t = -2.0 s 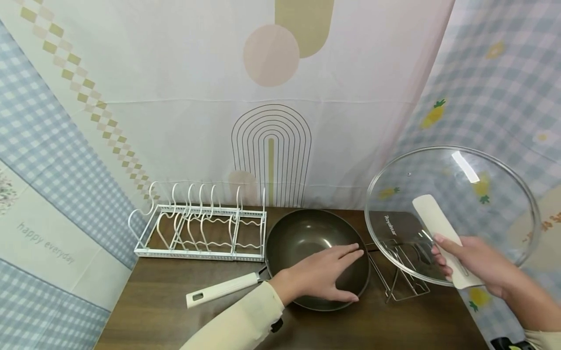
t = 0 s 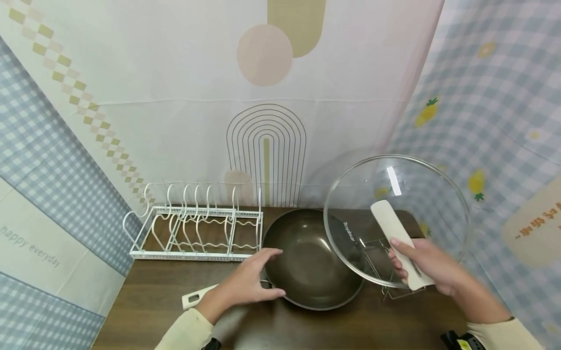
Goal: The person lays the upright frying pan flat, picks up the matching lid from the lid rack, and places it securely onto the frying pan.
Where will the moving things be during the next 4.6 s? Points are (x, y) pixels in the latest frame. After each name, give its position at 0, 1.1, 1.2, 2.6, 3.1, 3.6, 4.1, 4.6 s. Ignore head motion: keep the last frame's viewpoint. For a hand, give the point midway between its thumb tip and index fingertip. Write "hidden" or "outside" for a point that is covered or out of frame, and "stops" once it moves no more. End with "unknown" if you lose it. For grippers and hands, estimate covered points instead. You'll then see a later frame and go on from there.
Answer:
glass lid with cream handle: (396, 221) (373, 227) (370, 227) (351, 237) (344, 240) (337, 243) (332, 245) (329, 248)
left hand: (285, 270) (256, 274) (256, 275) (252, 289) (251, 288) (250, 287) stops
right hand: (392, 250) (370, 253) (369, 254) (353, 260) (347, 262) (342, 261) (337, 261) (335, 261)

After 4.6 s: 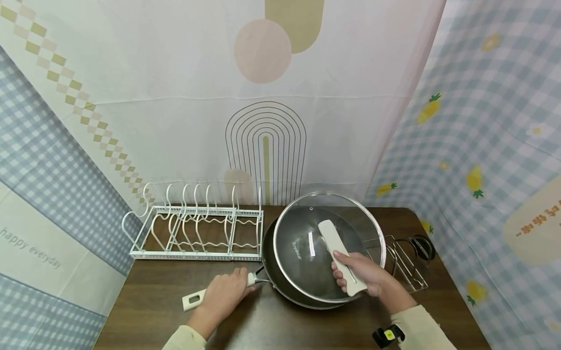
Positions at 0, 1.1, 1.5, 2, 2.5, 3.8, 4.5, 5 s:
glass lid with cream handle: (330, 247) (320, 252) (318, 252) (317, 254) stops
right hand: (335, 259) (327, 259) (324, 259) stops

